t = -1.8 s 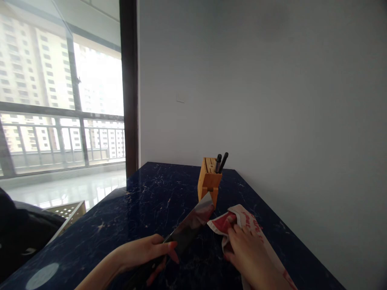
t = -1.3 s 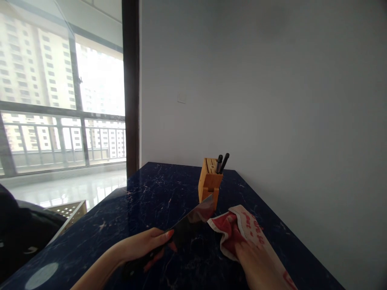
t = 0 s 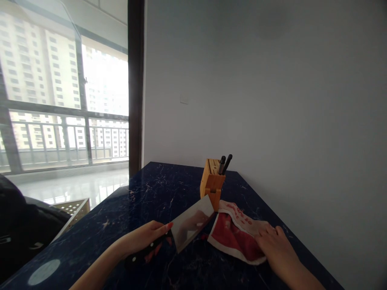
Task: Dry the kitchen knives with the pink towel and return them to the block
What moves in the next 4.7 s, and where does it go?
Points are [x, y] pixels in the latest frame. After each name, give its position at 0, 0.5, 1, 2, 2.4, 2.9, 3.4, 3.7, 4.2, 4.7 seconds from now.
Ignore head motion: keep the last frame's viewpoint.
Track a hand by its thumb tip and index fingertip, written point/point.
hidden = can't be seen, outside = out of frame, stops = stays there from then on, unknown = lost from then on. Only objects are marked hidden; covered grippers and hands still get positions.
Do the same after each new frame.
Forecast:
steel cleaver with black handle: [184, 230] [183, 228] [187, 231] [190, 229] [190, 229] [190, 228] [193, 228] [191, 228] [189, 223] [191, 228]
pink and red patterned towel: [245, 234] [254, 237] [260, 241] [252, 247] [252, 247] [253, 247] [255, 247] [254, 246] [255, 247] [250, 247]
left hand: [171, 222]/[171, 242] [172, 226]/[168, 243] [176, 229]/[171, 245] [181, 232]/[173, 246] [181, 233]/[172, 247] [181, 231]/[173, 246] [184, 236]/[176, 246] [183, 233]/[175, 245] [179, 229]/[172, 241] [182, 233]/[173, 246]
right hand: [264, 239]/[256, 243] [222, 238]/[215, 235] [226, 219]/[223, 218] [210, 219]/[205, 207] [209, 221]/[208, 209] [207, 219]/[204, 219] [214, 213]/[211, 216] [208, 217]/[204, 219] [212, 213]/[211, 215] [208, 213]/[205, 211]

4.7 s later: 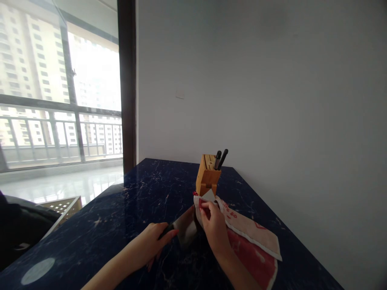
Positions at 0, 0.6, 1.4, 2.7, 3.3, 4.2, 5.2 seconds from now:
pink and red patterned towel: [244, 241] [245, 241] [246, 242] [243, 241] [241, 242] [236, 241] [240, 242]
right hand: [203, 209]/[200, 207] [206, 210]/[203, 202] [209, 207]/[206, 208] [202, 211]/[198, 212] [200, 220]/[194, 206] [226, 205]/[221, 199] [210, 219]/[207, 218]

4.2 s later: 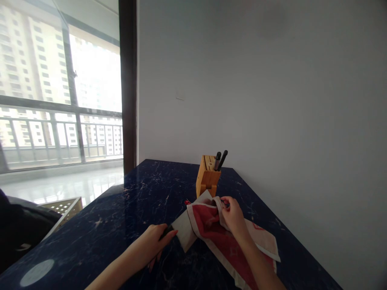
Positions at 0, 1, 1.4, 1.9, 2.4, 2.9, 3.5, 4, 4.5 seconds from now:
right hand: [226, 206]/[221, 200] [210, 219]/[207, 219] [214, 212]/[217, 199] [226, 206]/[227, 210] [212, 209]/[213, 213] [198, 224]/[193, 218] [200, 212]/[195, 204] [196, 220]/[189, 214] [199, 223]/[191, 216]

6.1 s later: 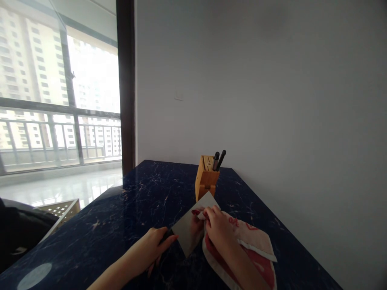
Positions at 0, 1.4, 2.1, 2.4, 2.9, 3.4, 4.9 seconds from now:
pink and red patterned towel: [240, 248] [245, 249] [245, 250] [248, 251] [251, 255] [250, 252] [246, 254]
right hand: [210, 220]/[202, 218] [208, 225]/[201, 222] [211, 224]/[204, 218] [211, 226]/[203, 222] [210, 232]/[203, 227] [212, 221]/[205, 218] [207, 221]/[200, 220]

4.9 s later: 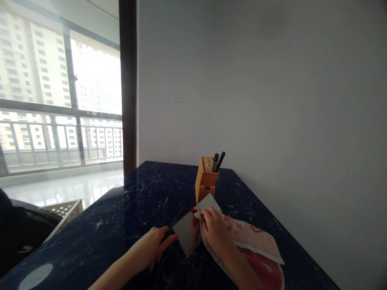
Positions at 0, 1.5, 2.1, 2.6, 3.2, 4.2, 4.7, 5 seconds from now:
pink and red patterned towel: [244, 252] [242, 244] [243, 246] [244, 246] [243, 245] [240, 246] [242, 246] [242, 250]
right hand: [206, 220]/[200, 219] [216, 203]/[211, 201] [224, 201]/[221, 200] [224, 198]/[222, 196] [225, 201]/[224, 200] [209, 209]/[205, 207] [224, 201]/[223, 199] [225, 213]/[221, 211]

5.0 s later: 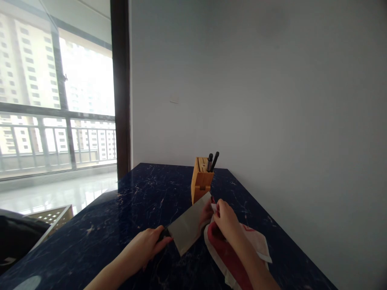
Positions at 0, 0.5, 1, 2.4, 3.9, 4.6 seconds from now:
steel cleaver with black handle: [183, 228] [182, 225] [183, 224] [185, 223] [186, 217] [187, 216]
pink and red patterned towel: [236, 248] [236, 249] [234, 247] [235, 246] [223, 242] [221, 241]
left hand: [171, 235]/[164, 243] [170, 234]/[163, 241] [171, 233]/[165, 238] [174, 234]/[167, 237] [171, 233]/[167, 235] [172, 233]/[170, 234]
right hand: [220, 213]/[216, 211] [215, 212]/[209, 211] [206, 214]/[201, 214] [220, 202]/[218, 201] [186, 223]/[181, 215] [185, 222]/[178, 220]

